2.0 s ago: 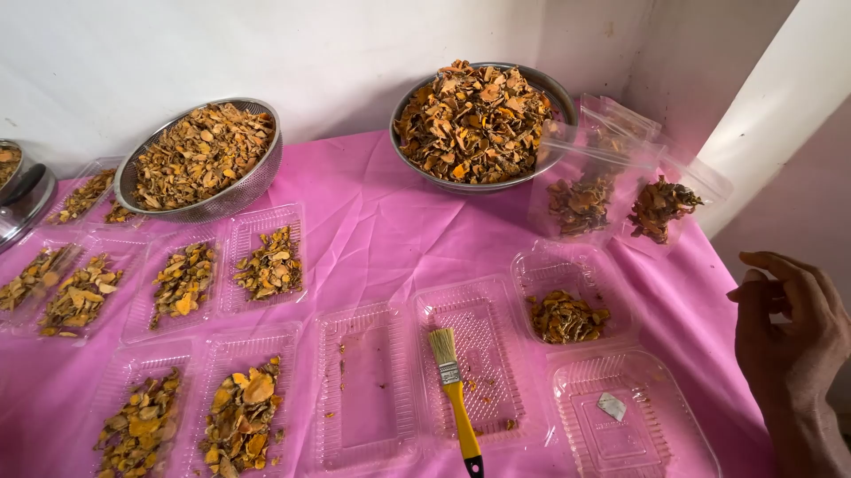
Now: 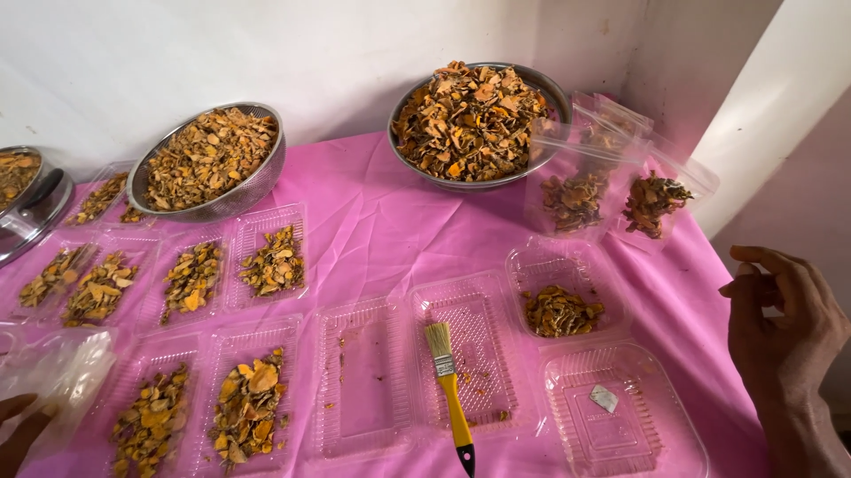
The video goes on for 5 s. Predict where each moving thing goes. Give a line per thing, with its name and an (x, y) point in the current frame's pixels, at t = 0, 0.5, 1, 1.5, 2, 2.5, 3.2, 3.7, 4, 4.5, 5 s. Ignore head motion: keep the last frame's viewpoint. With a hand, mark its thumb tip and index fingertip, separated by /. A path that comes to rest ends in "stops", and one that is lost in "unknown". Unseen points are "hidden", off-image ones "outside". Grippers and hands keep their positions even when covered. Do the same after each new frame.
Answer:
small clear zip bag: hidden hidden (58, 325) (379, 394) (405, 392) (417, 455) outside outside (398, 474) outside outside
right hand: (756, 268)/(738, 253) (758, 263)/(737, 253) (796, 265)/(778, 250) (485, 409)/(478, 354) (456, 411)/(453, 378) (424, 474)/(419, 472) outside/(423, 417) outside/(403, 436) outside outside outside

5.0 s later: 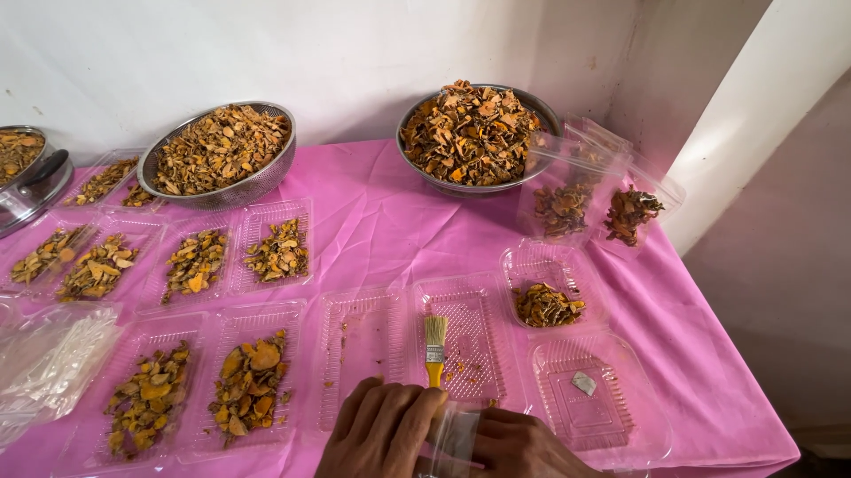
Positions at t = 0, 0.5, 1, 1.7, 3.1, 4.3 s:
small clear zip bag: (449, 441) (460, 420) (502, 286) (518, 262) (496, 244) (498, 245)
pinch of dried turmeric slices: hidden hidden hidden hidden (532, 310) (586, 234)
left hand: (438, 427)/(439, 393) (436, 418)/(443, 391) (538, 315)/(509, 283) (553, 295)/(528, 269) (527, 267)/(517, 247) (527, 269)/(514, 250)
right hand: (454, 470)/(422, 450) (477, 463)/(451, 429) (598, 298)/(592, 264) (551, 281)/(543, 242) (546, 320)/(519, 306) (575, 241)/(568, 215)

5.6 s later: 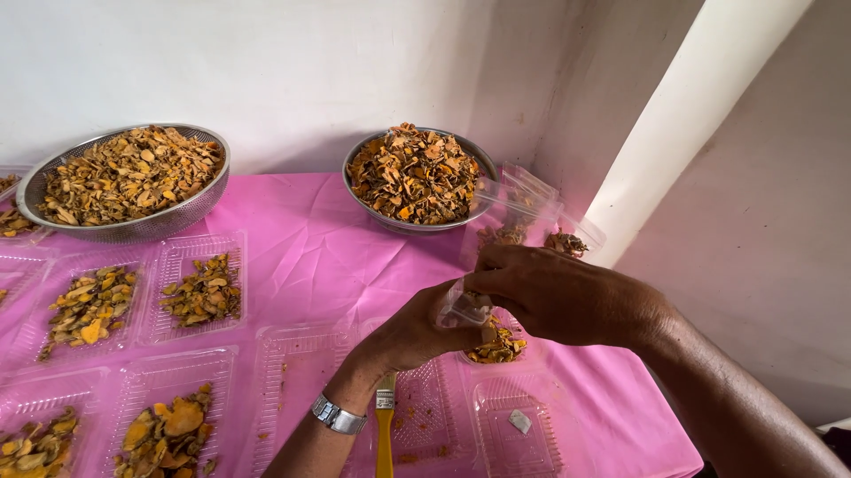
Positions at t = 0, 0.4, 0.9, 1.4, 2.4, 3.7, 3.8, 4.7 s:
small clear zip bag: (463, 307) (462, 314) (462, 314) (457, 310) (428, 268) (433, 271) (434, 271) (448, 295)
left hand: (490, 338)/(497, 304) (493, 348)/(498, 319) (483, 344)/(487, 323) (489, 345)/(487, 324) (456, 283)/(461, 277) (461, 288)/(462, 280) (461, 289)/(463, 281) (476, 319)/(475, 296)
right hand: (489, 302)/(481, 306) (471, 305)/(493, 315) (476, 307)/(469, 295) (478, 294)/(472, 290) (413, 427)/(395, 423) (404, 443)/(410, 440) (403, 438)/(412, 439) (469, 274)/(468, 265)

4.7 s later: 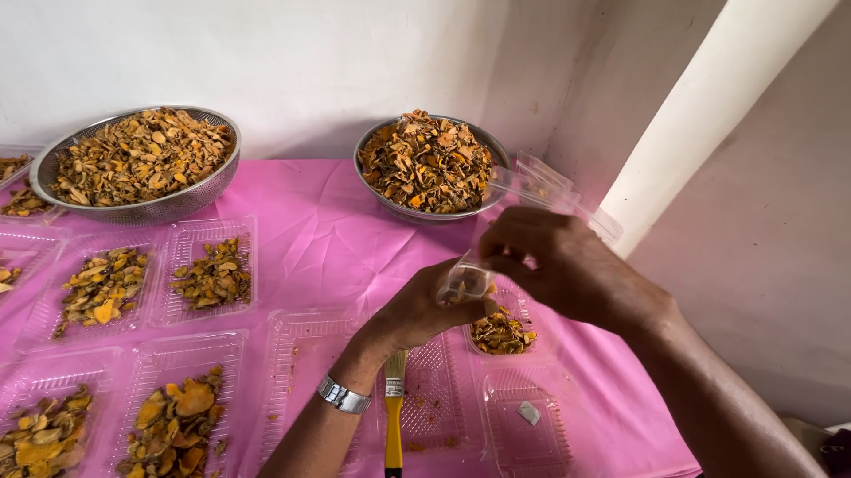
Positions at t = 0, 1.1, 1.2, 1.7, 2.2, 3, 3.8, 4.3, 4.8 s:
small clear zip bag: (464, 283) (454, 264) (454, 263) (460, 268) (465, 285) (469, 301) (473, 306) stops
pinch of dried turmeric slices: hidden (500, 321) (499, 320) (529, 284) (499, 259) (473, 295) hidden hidden hidden
left hand: (493, 308)/(492, 285) (485, 285)/(481, 271) (485, 286)/(480, 271) (488, 290)/(483, 274) (498, 312)/(489, 298) (505, 326)/(497, 316) (515, 333)/(512, 324) stops
right hand: (488, 262)/(487, 253) (502, 324)/(494, 317) (506, 319)/(496, 313) (527, 282)/(519, 271) (505, 253)/(496, 254) (480, 290)/(469, 287) (478, 297)/(478, 289) (494, 295)/(474, 301) (488, 296)/(471, 295)

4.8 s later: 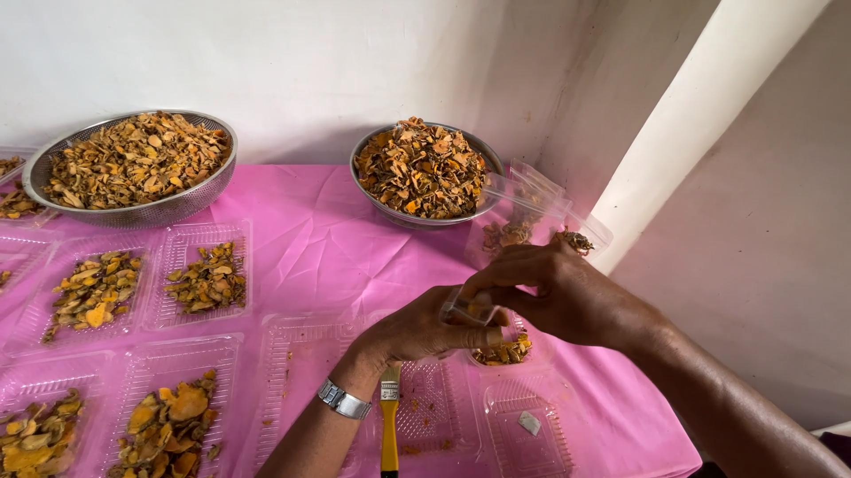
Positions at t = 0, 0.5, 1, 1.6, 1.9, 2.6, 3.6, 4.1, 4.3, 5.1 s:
small clear zip bag: (469, 308) (469, 307) (463, 302) (456, 277) (457, 277) (459, 276) (459, 276) (458, 275) (458, 276) (465, 286)
pinch of dried turmeric slices: hidden hidden hidden hidden hidden (491, 352) (487, 346) (490, 325) (498, 316) (493, 252)
left hand: (505, 339)/(507, 320) (507, 341)/(515, 323) (495, 333)/(494, 319) (486, 299)/(482, 286) (487, 298)/(483, 285) (487, 298)/(484, 289) (489, 298)/(485, 289) (486, 297)/(484, 287) (485, 295)/(483, 286) (496, 309)/(484, 298)
right hand: (482, 298)/(465, 297) (500, 288)/(484, 282) (463, 358)/(477, 342) (504, 365)/(491, 317) (501, 362)/(481, 325) (502, 369)/(491, 345) (490, 367)/(471, 331) (492, 336)/(484, 327) (497, 323)/(488, 311) (489, 265)/(481, 244)

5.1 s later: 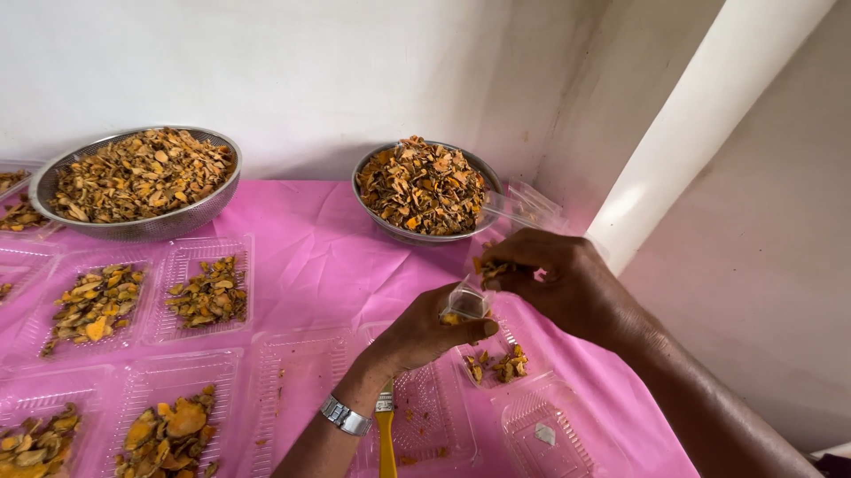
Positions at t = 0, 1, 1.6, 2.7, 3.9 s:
small clear zip bag: (465, 303) (463, 309) (466, 307) (454, 304) (450, 283)
pinch of dried turmeric slices: (493, 270) (481, 301) (473, 303) hidden hidden
left hand: (496, 326)/(484, 315) (486, 339)/(492, 323) (494, 335)/(486, 327) (489, 329)/(474, 320) (476, 304)/(482, 283)
right hand: (489, 283)/(481, 262) (477, 301)/(487, 309) (478, 297)/(462, 303) (464, 330)/(462, 326) (506, 368)/(527, 372)

